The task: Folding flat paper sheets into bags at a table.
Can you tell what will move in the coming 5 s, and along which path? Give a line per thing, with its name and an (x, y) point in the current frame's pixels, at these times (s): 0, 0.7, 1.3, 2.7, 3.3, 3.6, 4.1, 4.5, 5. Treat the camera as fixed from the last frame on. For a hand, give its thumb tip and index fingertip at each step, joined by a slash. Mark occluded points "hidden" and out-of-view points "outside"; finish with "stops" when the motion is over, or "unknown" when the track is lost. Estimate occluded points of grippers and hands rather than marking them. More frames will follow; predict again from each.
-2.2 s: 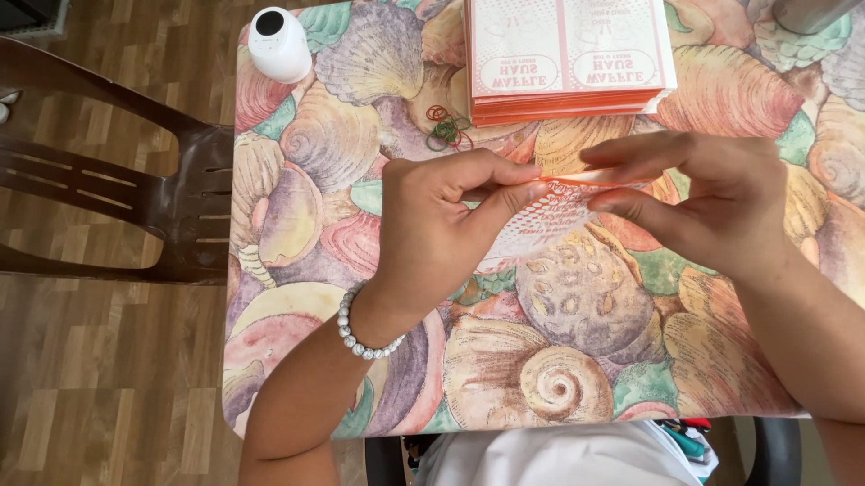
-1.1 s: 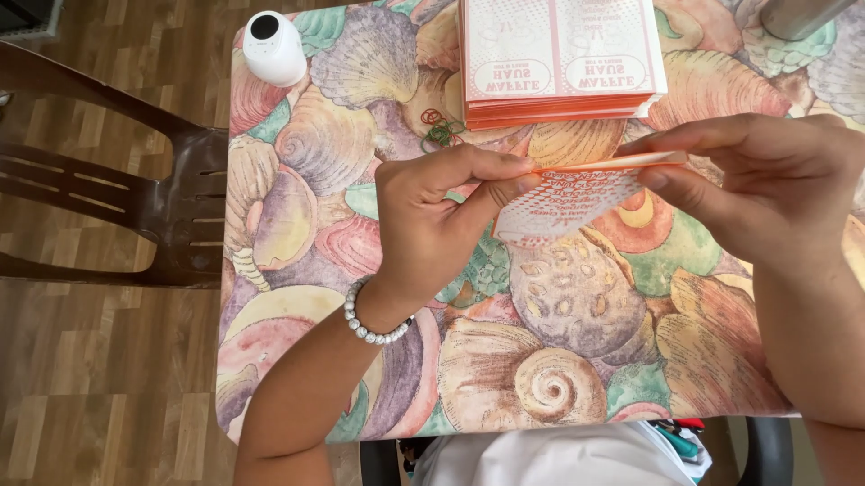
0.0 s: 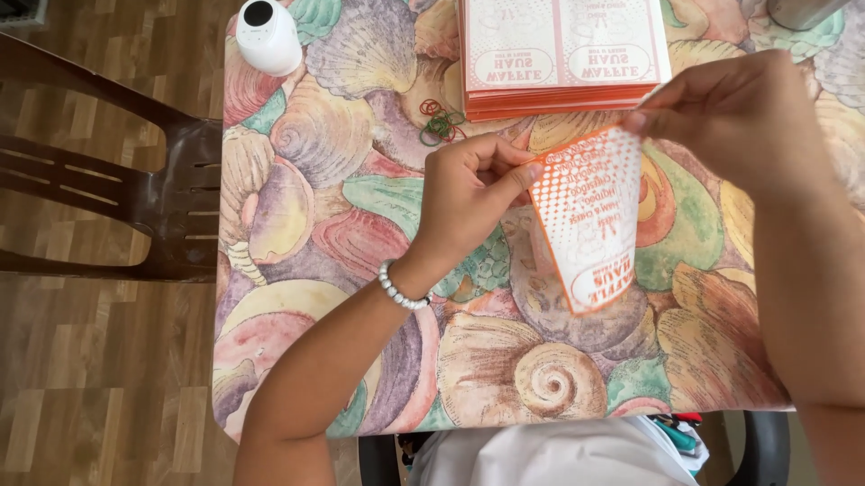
folded orange and white paper bag: (589, 216) (577, 181) (605, 198) (605, 200) (599, 201) stops
left hand: (542, 168)/(536, 170) (501, 177)/(500, 169) (548, 227)/(550, 213) (544, 231)/(552, 182) (544, 232)/(552, 183) (545, 232)/(555, 183) (548, 233)/(546, 179) (548, 237)/(541, 179) (541, 174)/(544, 167)
right hand: (623, 123)/(635, 118) (529, 205)/(543, 216) (579, 247)/(574, 245) (609, 220)/(595, 199) (662, 167)/(653, 168) (610, 262)/(602, 244) (620, 233)/(609, 230) (612, 188)/(587, 163) (635, 171)/(633, 144)

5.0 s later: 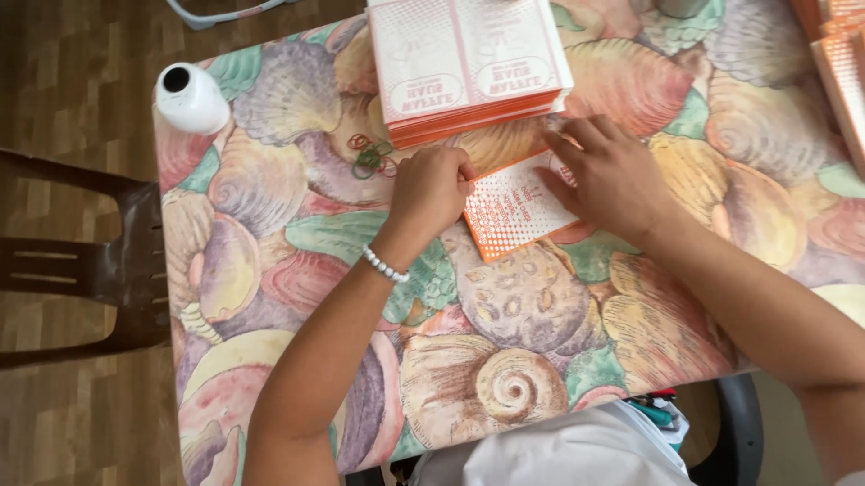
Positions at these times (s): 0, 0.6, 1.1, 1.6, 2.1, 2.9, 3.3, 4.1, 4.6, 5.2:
folded orange and white paper bag: (524, 203) (523, 176) hidden hidden hidden hidden hidden hidden hidden hidden
flat white sheets with pink print: (468, 54) (468, 54) (468, 54) (468, 54) (453, 43) (451, 46) (454, 43) (452, 49) (449, 48) (417, 90)
small cream-colored bottle: hidden outside outside outside outside outside outside outside outside (491, 11)
left hand: (471, 187)/(472, 179) (459, 151)/(459, 156) (429, 115)/(416, 95) (413, 111)/(411, 103) (409, 108)/(405, 107) (412, 99)/(404, 102) (415, 104)/(384, 81) (411, 91)/(410, 86) (410, 111)/(399, 90) (326, 72)/(365, 89)
right hand: (549, 172)/(543, 148) (641, 130)/(639, 109) unknown

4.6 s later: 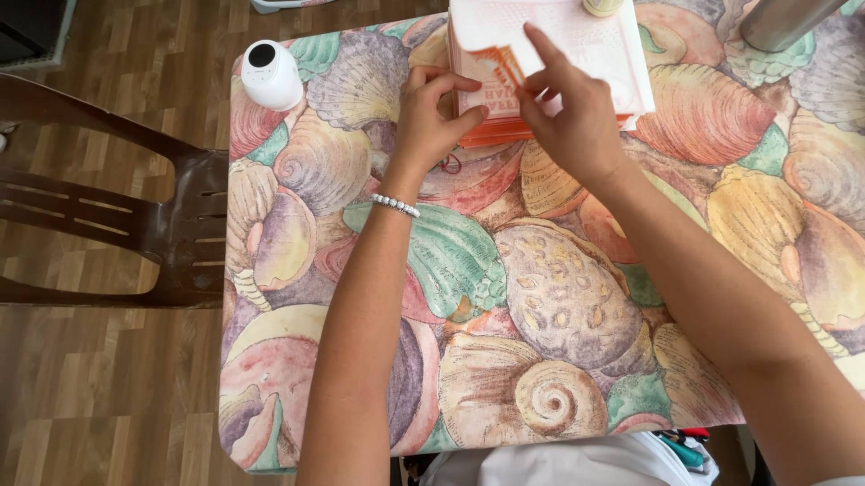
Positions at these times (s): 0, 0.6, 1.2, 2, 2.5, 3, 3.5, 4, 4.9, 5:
flat white sheets with pink print: (549, 51) (506, 90) (555, 60) (582, 128) (583, 136) (584, 133) (585, 130) (600, 131) (592, 129) (592, 129)
small cream-colored bottle: (603, 4) (577, 22) (585, 17) (602, 6) stops
left hand: (485, 111)/(477, 89) (417, 62)/(447, 83) (462, 71)/(468, 57) (474, 138)/(476, 135) (473, 146)/(469, 173) (477, 150)/(476, 173) (487, 152)/(485, 150) (502, 145)/(502, 134) (492, 146)/(488, 120) (492, 147)/(486, 118)
right hand: (526, 93)/(531, 29) (583, 14)/(581, 15) (620, 51)/outside (642, 140)/(659, 100) (642, 141)/(652, 123) (643, 142)/(650, 132) (642, 143)/(646, 130) (657, 138)/(657, 126) (642, 142)/(654, 134) (642, 142)/(653, 133)

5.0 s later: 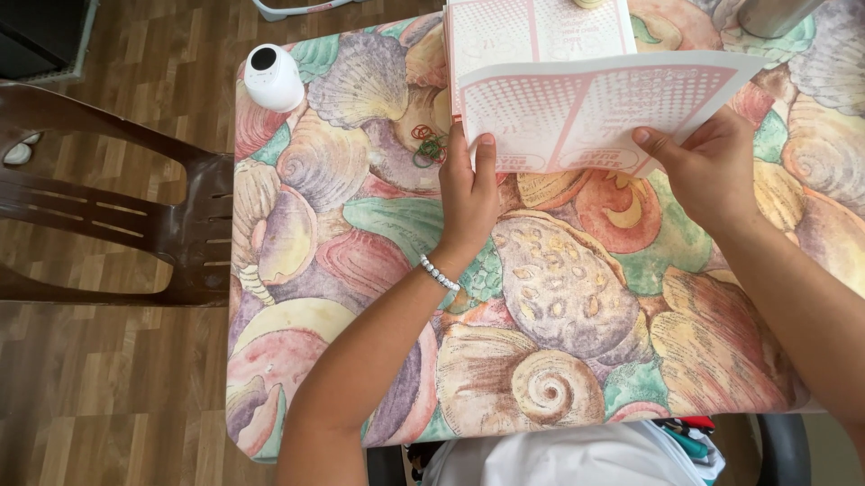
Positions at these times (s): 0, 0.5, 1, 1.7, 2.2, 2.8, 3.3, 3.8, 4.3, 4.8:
flat white sheets with pink print: (584, 117) (576, 119) (576, 169) (591, 277) (592, 275) (576, 233) (578, 157) (568, 165) (568, 156) (563, 166)
left hand: (485, 138)/(480, 110) (486, 138)/(480, 114) (498, 189)/(505, 187) (502, 216)/(506, 205) (497, 215)/(502, 215) (514, 200)/(516, 198) (468, 165)/(462, 143) (460, 172)/(470, 153) (461, 173)/(474, 159) (463, 176)/(475, 165)
right hand: (637, 130)/(648, 121) (601, 120)/(691, 16) (576, 87)/(593, 103) (554, 209)/(549, 205) (564, 205)/(561, 206) (580, 169)/(579, 164) (651, 159)/(681, 118) (626, 172)/(640, 141) (628, 173)/(656, 124) (524, 136)/(554, 108)

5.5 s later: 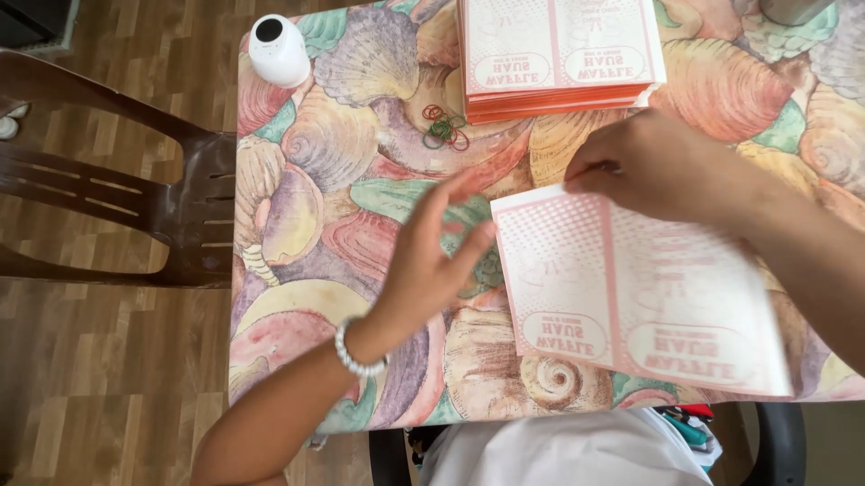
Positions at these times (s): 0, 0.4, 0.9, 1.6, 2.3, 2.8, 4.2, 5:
flat white sheets with pink print: (622, 281) (597, 264) stops
left hand: (499, 228)/(488, 180) (498, 202)/(506, 192) (499, 204)/(504, 204) (515, 209)/(513, 210) (511, 203)/(501, 217) (514, 204)/(504, 218) (507, 227)/(520, 203) (526, 223)/(542, 206)
right hand: (579, 176)/(572, 181) (555, 195)/(552, 189) (563, 193)/(562, 194) (578, 213)/(552, 202) (582, 211)/(542, 202) (579, 212)/(531, 200) (579, 207)/(579, 207) (589, 207)/(587, 207)

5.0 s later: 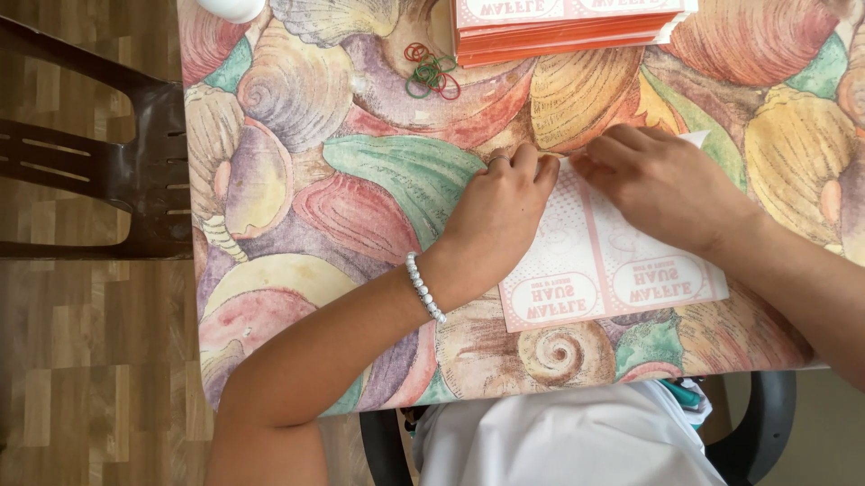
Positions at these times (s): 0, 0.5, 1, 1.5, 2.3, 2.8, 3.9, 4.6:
left hand: (524, 188)/(542, 168) (542, 198)/(557, 158) (548, 191)/(579, 159) (564, 185)/(588, 158) (567, 188)/(583, 167) (577, 183)/(597, 151) (506, 197)/(530, 167) (589, 196)/(581, 161)
right hand: (595, 168)/(593, 168) (626, 165)/(614, 163) (645, 159)/(644, 159) (645, 158)/(651, 164) (673, 149)/(671, 164) (729, 135)/(714, 154) (632, 163)/(615, 174) (737, 103)/(711, 104)

